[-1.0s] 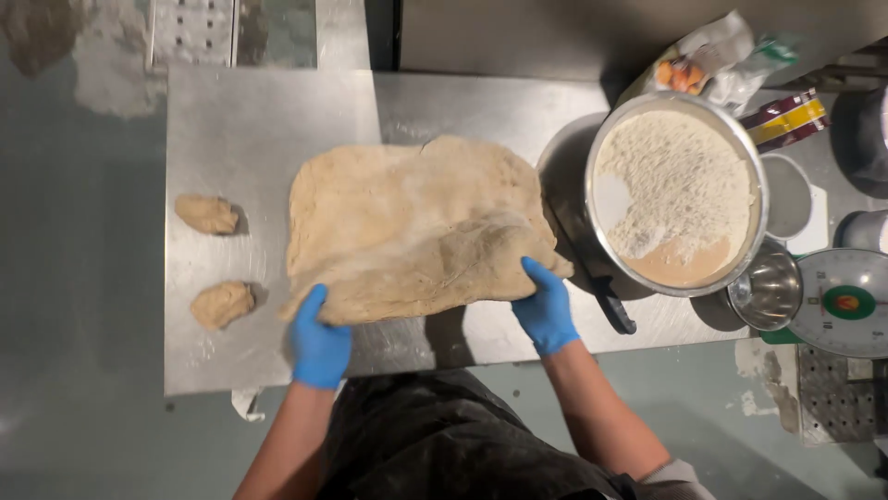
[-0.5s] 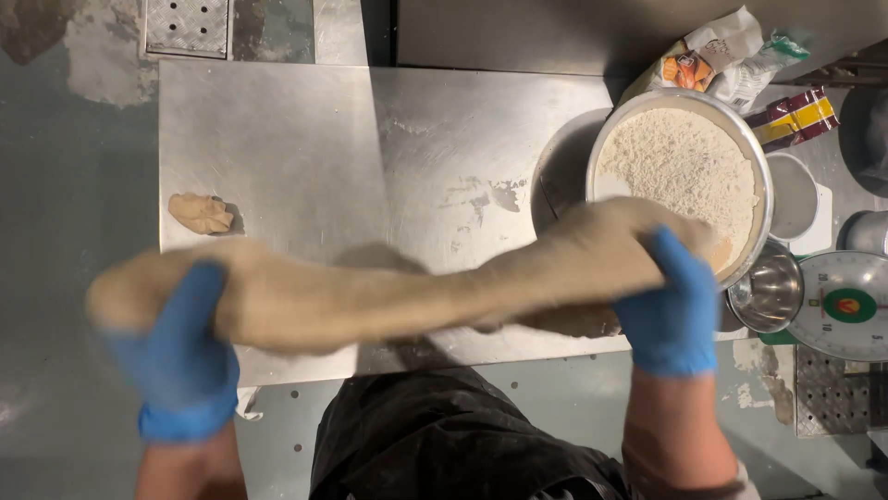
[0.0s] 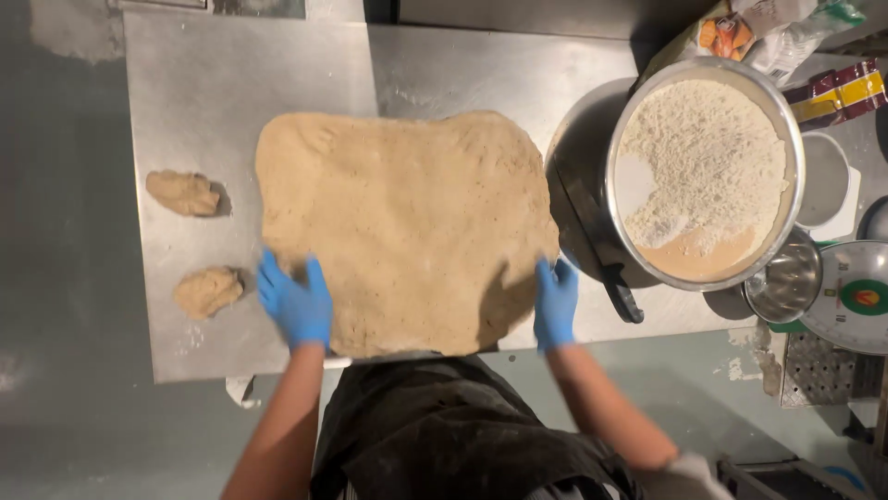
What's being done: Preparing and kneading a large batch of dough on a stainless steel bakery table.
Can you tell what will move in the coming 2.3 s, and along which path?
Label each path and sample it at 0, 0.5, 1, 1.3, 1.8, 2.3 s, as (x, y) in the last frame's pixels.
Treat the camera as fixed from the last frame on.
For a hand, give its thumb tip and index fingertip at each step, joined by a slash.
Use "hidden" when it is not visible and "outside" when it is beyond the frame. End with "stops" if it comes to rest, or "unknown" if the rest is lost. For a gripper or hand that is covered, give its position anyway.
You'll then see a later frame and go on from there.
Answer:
large flat sheet of dough: (405, 232) (406, 232) (404, 222) (407, 208) (424, 211) (418, 207)
left hand: (316, 251)/(268, 242) (469, 295)/(467, 241) (482, 210)/(476, 157) (472, 191)/(476, 147) (465, 167)/(466, 114) (404, 127)/(389, 77)
right hand: (540, 256)/(551, 246) (539, 297)/(538, 295) (559, 230)/(572, 242) (511, 143)/(544, 129) (468, 141)/(481, 108) (412, 209)/(425, 159)

